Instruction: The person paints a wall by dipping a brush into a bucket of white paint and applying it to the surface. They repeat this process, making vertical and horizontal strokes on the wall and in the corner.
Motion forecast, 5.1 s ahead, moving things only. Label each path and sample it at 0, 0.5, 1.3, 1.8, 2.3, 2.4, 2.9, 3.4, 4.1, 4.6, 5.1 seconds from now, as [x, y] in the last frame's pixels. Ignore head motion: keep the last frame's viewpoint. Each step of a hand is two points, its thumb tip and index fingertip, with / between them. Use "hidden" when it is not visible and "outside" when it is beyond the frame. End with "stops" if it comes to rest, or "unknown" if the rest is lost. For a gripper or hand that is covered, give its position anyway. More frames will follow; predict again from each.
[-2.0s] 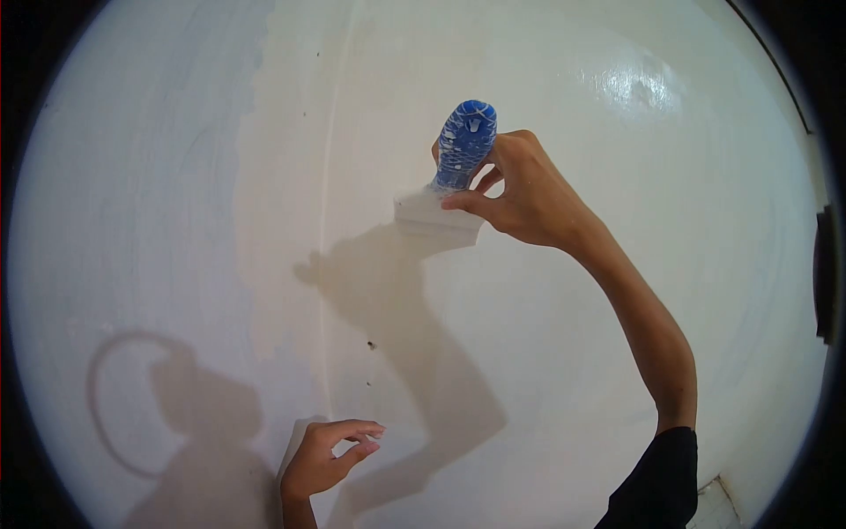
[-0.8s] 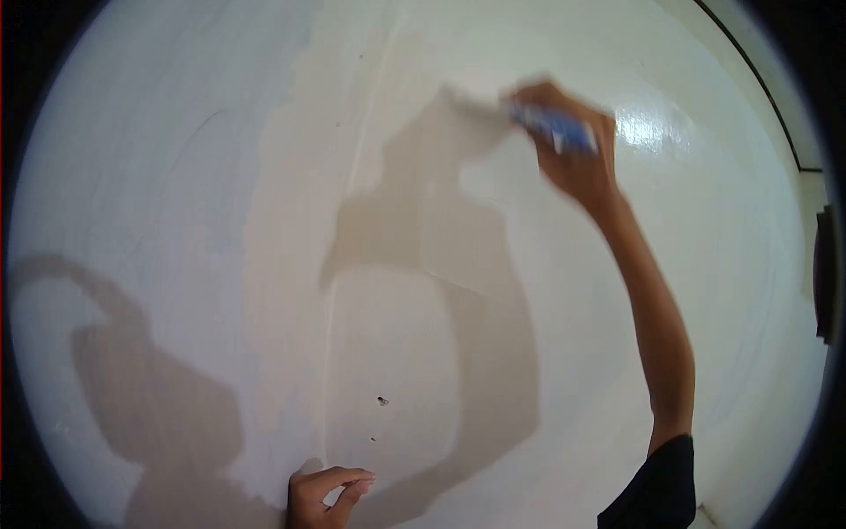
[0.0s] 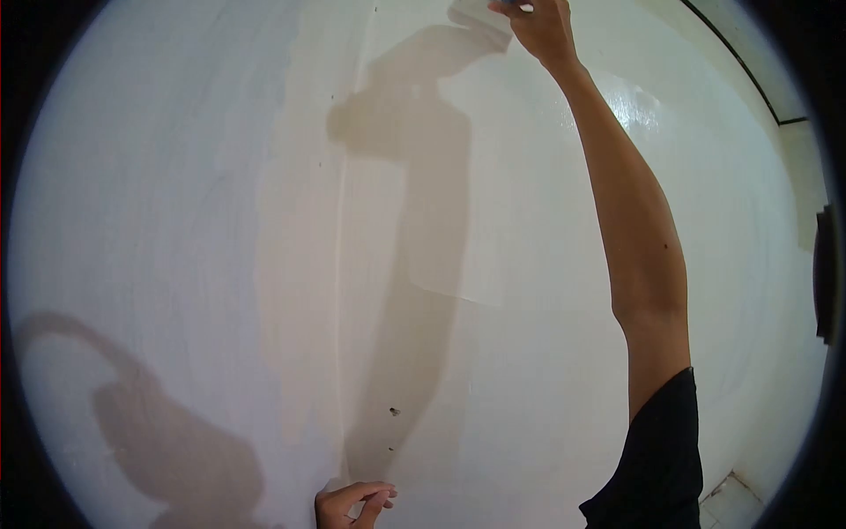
paintbrush with blue handle: [492, 8] [456, 371] [508, 201] [453, 511] [486, 304] [462, 389] [441, 494] [491, 242] [465, 357] [470, 397] [474, 431]
left hand: [383, 495]/[386, 491] [383, 492]/[387, 489] [389, 493]/[392, 490] [388, 528]/[392, 523] outside outside outside/[392, 522] outside outside/[384, 527] unknown
right hand: outside [452, 386]/[439, 379] [512, 214]/[509, 198] [456, 520]/[445, 511] [487, 311]/[482, 295] [461, 406]/[458, 391] [451, 500]/[435, 485] [488, 251]/[483, 230] [475, 369]/[463, 352] unknown

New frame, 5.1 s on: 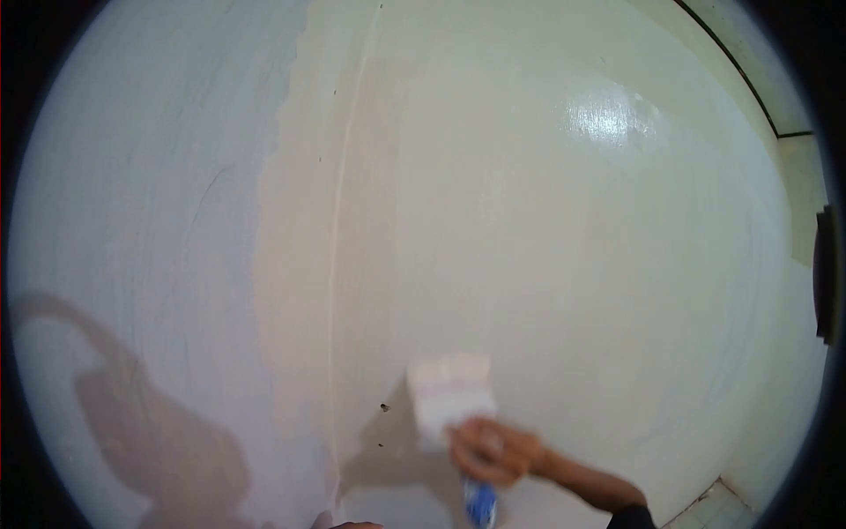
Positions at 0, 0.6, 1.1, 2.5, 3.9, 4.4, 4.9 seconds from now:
paintbrush with blue handle: [464, 436] [517, 37] [442, 516] outside hidden hidden hidden
left hand: outside/[374, 528] outside outside outside stops
right hand: [460, 476]/[450, 472] [516, 50]/[525, 48] [443, 521]/[436, 522] outside unknown

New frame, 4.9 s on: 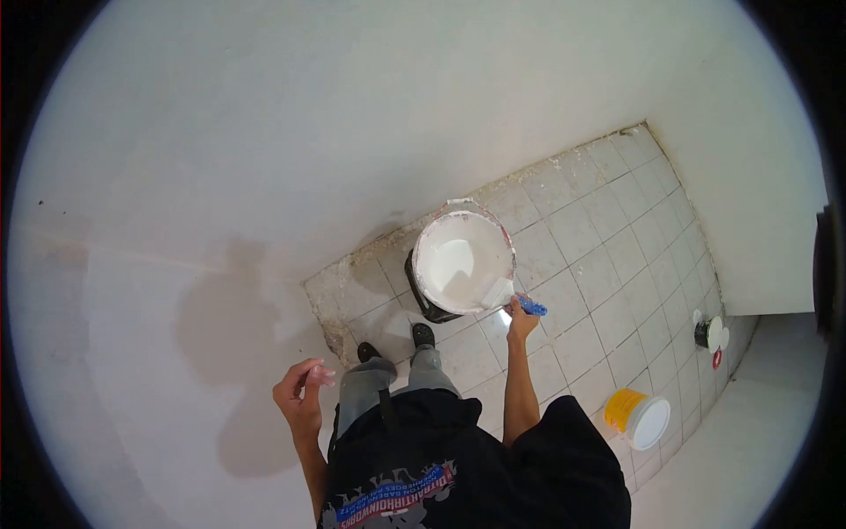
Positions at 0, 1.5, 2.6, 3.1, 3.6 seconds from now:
paintbrush with blue handle: [513, 299] [512, 302] [593, 235] outside outside
left hand: [314, 369]/[319, 362] [315, 380]/[320, 373] [344, 454]/[341, 449] outside [463, 506]/[463, 509]
right hand: [513, 297]/[517, 294] [518, 299]/[514, 302] [613, 246]/[610, 238] outside outside

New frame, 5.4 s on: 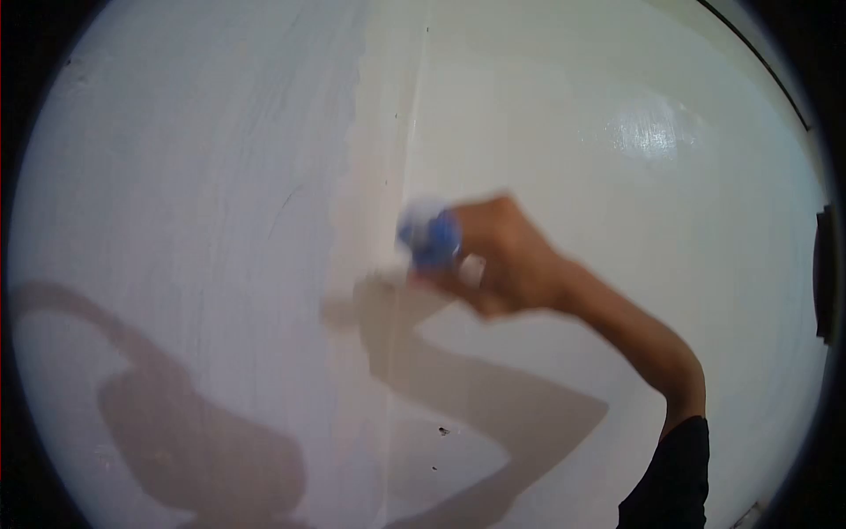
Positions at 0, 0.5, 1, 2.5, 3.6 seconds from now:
paintbrush with blue handle: hidden hidden [435, 281] [418, 502] [412, 431]

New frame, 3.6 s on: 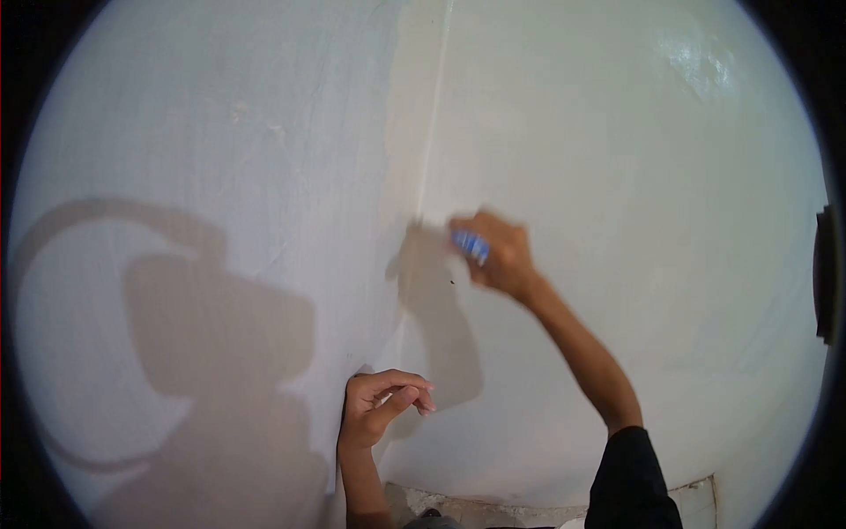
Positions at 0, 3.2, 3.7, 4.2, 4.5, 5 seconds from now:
paintbrush with blue handle: [453, 237] hidden hidden outside outside [443, 250]

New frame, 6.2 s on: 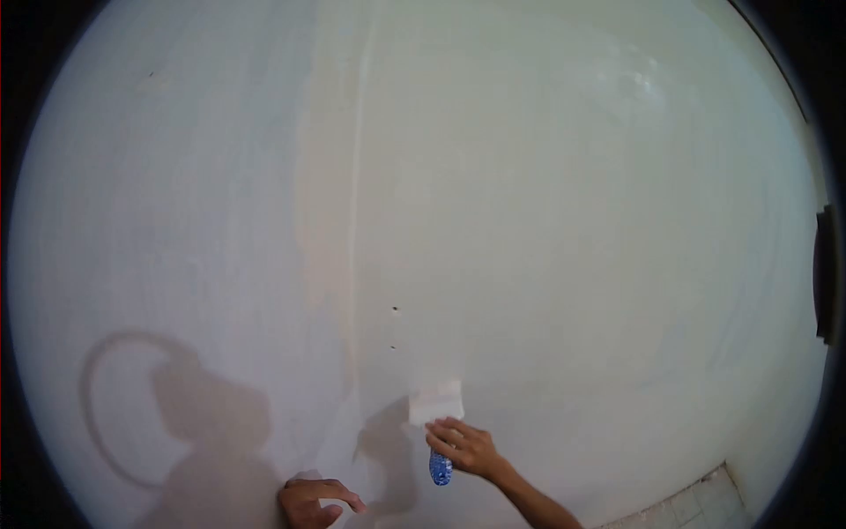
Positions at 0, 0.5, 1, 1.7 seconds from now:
paintbrush with blue handle: [439, 430] hidden hidden outside

